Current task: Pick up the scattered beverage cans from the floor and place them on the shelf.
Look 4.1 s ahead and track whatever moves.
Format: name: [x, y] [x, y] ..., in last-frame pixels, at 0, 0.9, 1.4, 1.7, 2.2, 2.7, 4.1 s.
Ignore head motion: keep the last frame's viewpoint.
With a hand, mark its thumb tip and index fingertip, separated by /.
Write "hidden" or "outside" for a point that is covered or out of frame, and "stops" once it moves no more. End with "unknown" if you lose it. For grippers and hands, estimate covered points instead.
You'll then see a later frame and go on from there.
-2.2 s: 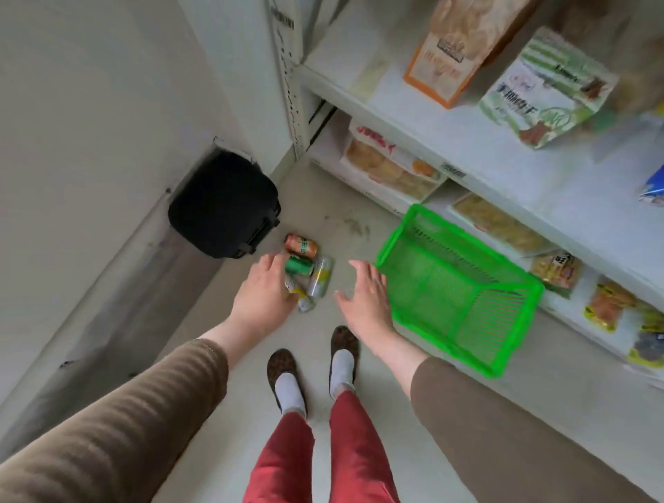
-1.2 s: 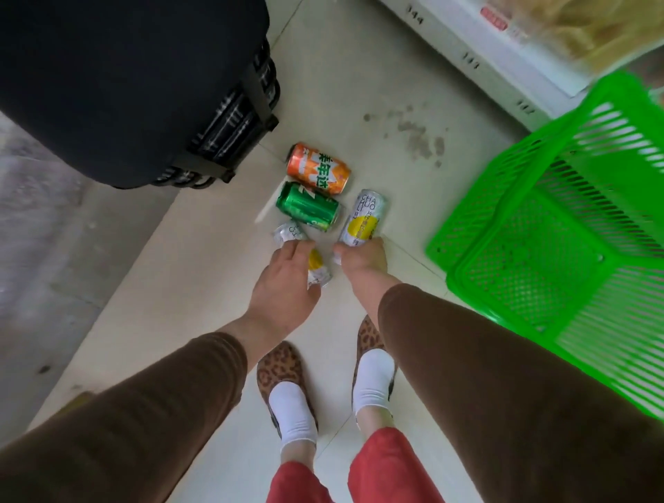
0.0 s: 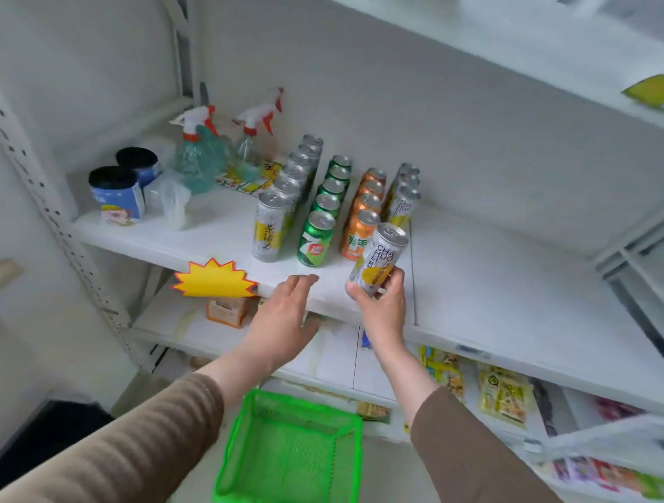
slim silver and yellow can: [379, 260] [398, 233] [398, 228] [401, 223] stops
slim silver and yellow can: outside outside outside outside outside outside [159, 365]
left hand: [317, 318]/[316, 276] [390, 284]/[383, 253] [386, 279]/[375, 246] [365, 299]/[358, 262] [159, 441]/[154, 387] outside [134, 430]/[123, 387]
right hand: [346, 284]/[375, 274] [377, 253]/[399, 242] [378, 251]/[401, 239] [374, 277]/[400, 251] [206, 420]/[221, 371] outside/[140, 497] [147, 394]/[175, 361]

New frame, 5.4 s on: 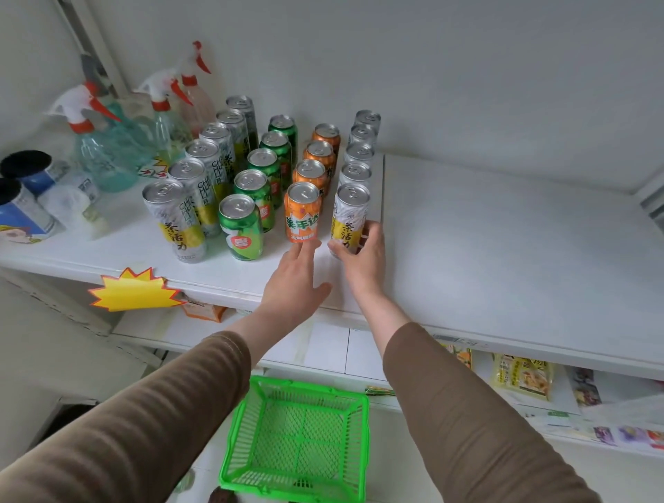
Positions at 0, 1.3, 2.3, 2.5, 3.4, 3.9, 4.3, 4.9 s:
green 7UP can: [177, 478] [177, 478] [177, 478] [167, 489] [139, 412] [160, 334] [237, 271] [237, 258]
left hand: [328, 282]/[317, 240] [29, 483]/[23, 430] outside/[130, 498] outside/[132, 501] [91, 471]/[85, 434] [92, 407]/[81, 351] [190, 335]/[177, 288] [192, 328]/[182, 288]
right hand: [328, 242]/[355, 230] [83, 454]/[96, 397] [165, 491]/[165, 469] [162, 502]/[170, 476] [99, 438]/[138, 409] [103, 350]/[152, 332] [200, 284]/[245, 269] [216, 291]/[256, 263]

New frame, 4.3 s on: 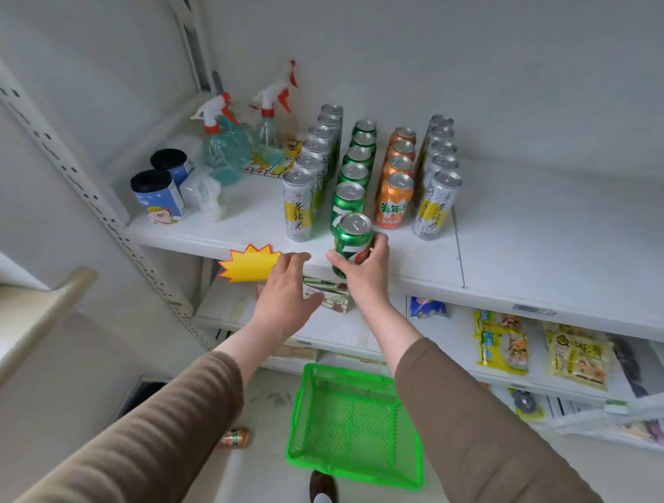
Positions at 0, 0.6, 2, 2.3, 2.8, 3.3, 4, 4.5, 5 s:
green 7UP can: [351, 245] [344, 236] stops
orange soda can: [233, 438] [233, 438] [233, 438] [233, 438] [233, 438] [231, 437] [252, 327] [397, 306] [417, 250]
left hand: [320, 294]/[307, 256] [313, 292]/[302, 259] [189, 443]/[179, 403] [191, 490]/[184, 458] [216, 480]/[210, 458] [213, 485]/[207, 464] [218, 376]/[209, 338] [354, 343]/[348, 296] [401, 303]/[390, 263]
right hand: [327, 252]/[360, 242] [328, 263]/[361, 240] [227, 412]/[249, 370] [221, 462]/[231, 427] [234, 447]/[235, 428] [229, 451]/[240, 434] [230, 353]/[258, 329] [374, 309]/[419, 276] [410, 258]/[419, 217]

